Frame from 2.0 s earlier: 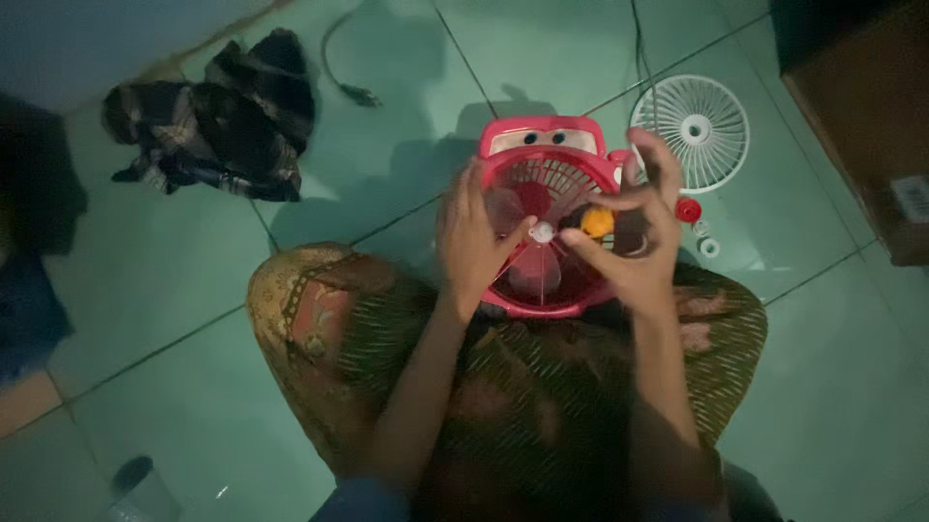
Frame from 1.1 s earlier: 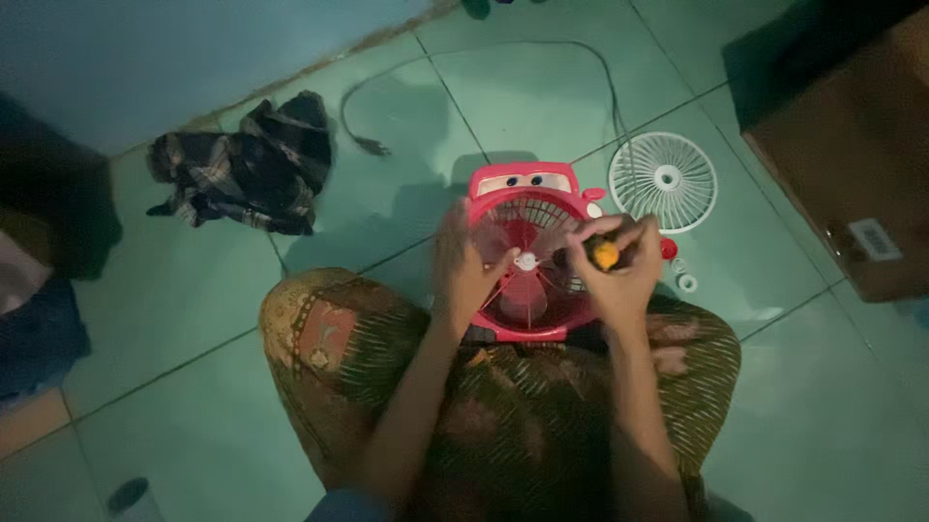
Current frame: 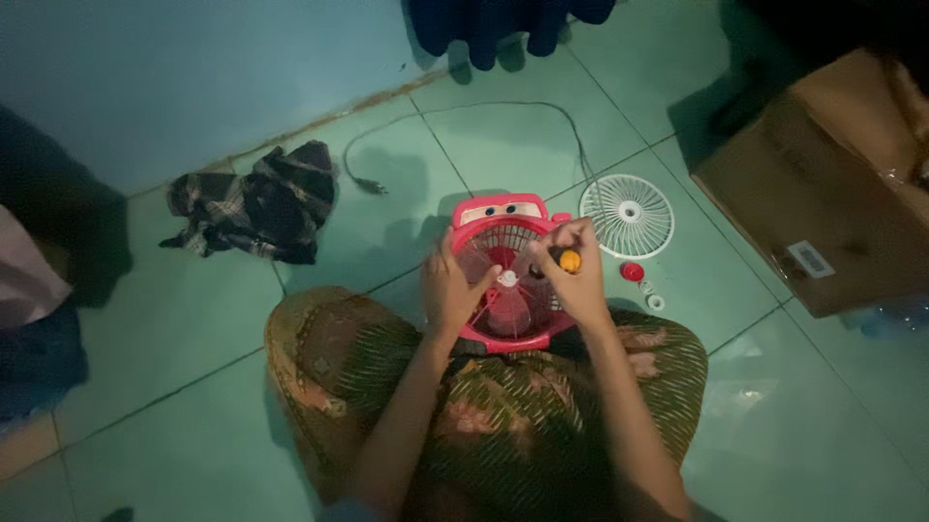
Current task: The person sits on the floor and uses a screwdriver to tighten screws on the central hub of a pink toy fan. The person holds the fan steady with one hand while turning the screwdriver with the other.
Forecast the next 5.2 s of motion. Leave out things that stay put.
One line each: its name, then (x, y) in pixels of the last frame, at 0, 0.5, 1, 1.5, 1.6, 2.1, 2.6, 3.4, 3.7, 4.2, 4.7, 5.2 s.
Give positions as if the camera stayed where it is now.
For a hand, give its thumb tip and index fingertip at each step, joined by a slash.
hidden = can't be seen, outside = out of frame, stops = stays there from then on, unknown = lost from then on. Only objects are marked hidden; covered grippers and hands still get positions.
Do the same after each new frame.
black and orange screwdriver: (559, 262) (574, 250) (728, 324) (697, 325) (696, 327) (681, 322) (642, 269) (519, 270) (511, 270) (519, 280) (518, 278) (574, 240)
right hand: (536, 247)/(563, 243) (544, 252)/(560, 239) (645, 284)/(651, 274) (641, 306)/(641, 305) (637, 305)/(633, 304) (628, 287)/(632, 284) (618, 265)/(627, 260) (503, 282)/(503, 262) (503, 280)/(500, 263) (521, 293)/(508, 264) (513, 291)/(509, 257) (556, 248)/(552, 230)

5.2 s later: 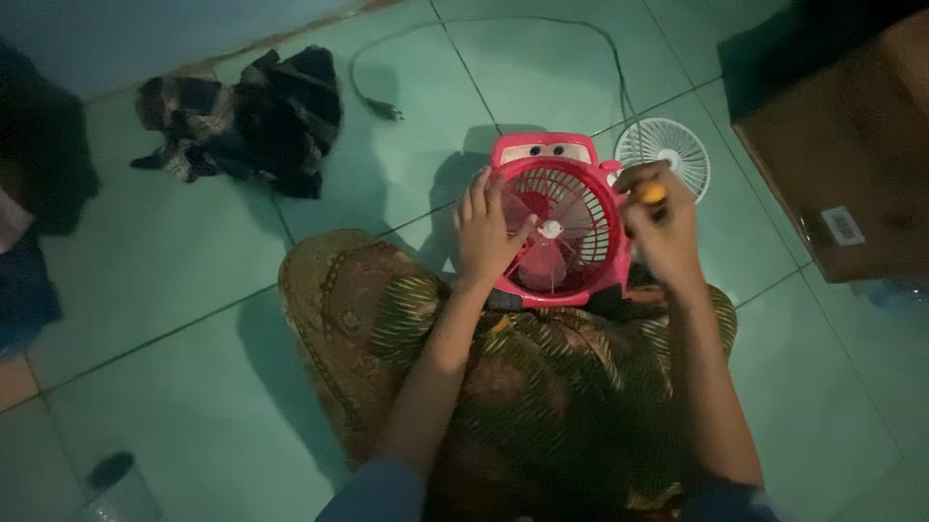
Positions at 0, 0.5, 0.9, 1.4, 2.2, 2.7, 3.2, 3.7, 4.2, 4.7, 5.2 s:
black and orange screwdriver: (647, 199) (609, 186) (598, 185) (595, 187) (591, 189) (594, 191) (589, 191) (573, 191) (593, 206) (583, 185) (577, 180)
right hand: (625, 206)/(622, 185) (621, 156)/(626, 156) (605, 155)/(610, 157) (602, 158)/(608, 160) (600, 158)/(606, 161) (600, 162)/(606, 161) (598, 157)/(605, 160) (600, 176)/(574, 168) (587, 186)/(622, 176) (595, 179)/(598, 148) (592, 179)/(589, 141)

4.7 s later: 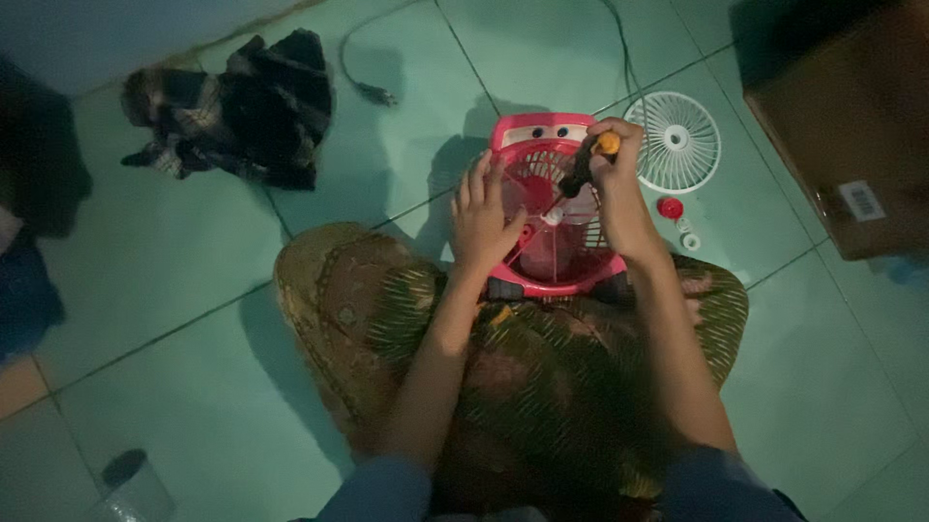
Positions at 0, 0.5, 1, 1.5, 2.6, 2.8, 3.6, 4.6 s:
black and orange screwdriver: (584, 170) (576, 165) (568, 181) (579, 180) (581, 185) (574, 178) (573, 178) (575, 192)
right hand: (596, 163)/(599, 130) (593, 165)/(589, 124) (599, 142)/(578, 156) (584, 154)/(591, 148) (579, 162)/(627, 155) (582, 165)/(605, 145) (575, 166)/(585, 147) (577, 160)/(605, 157)

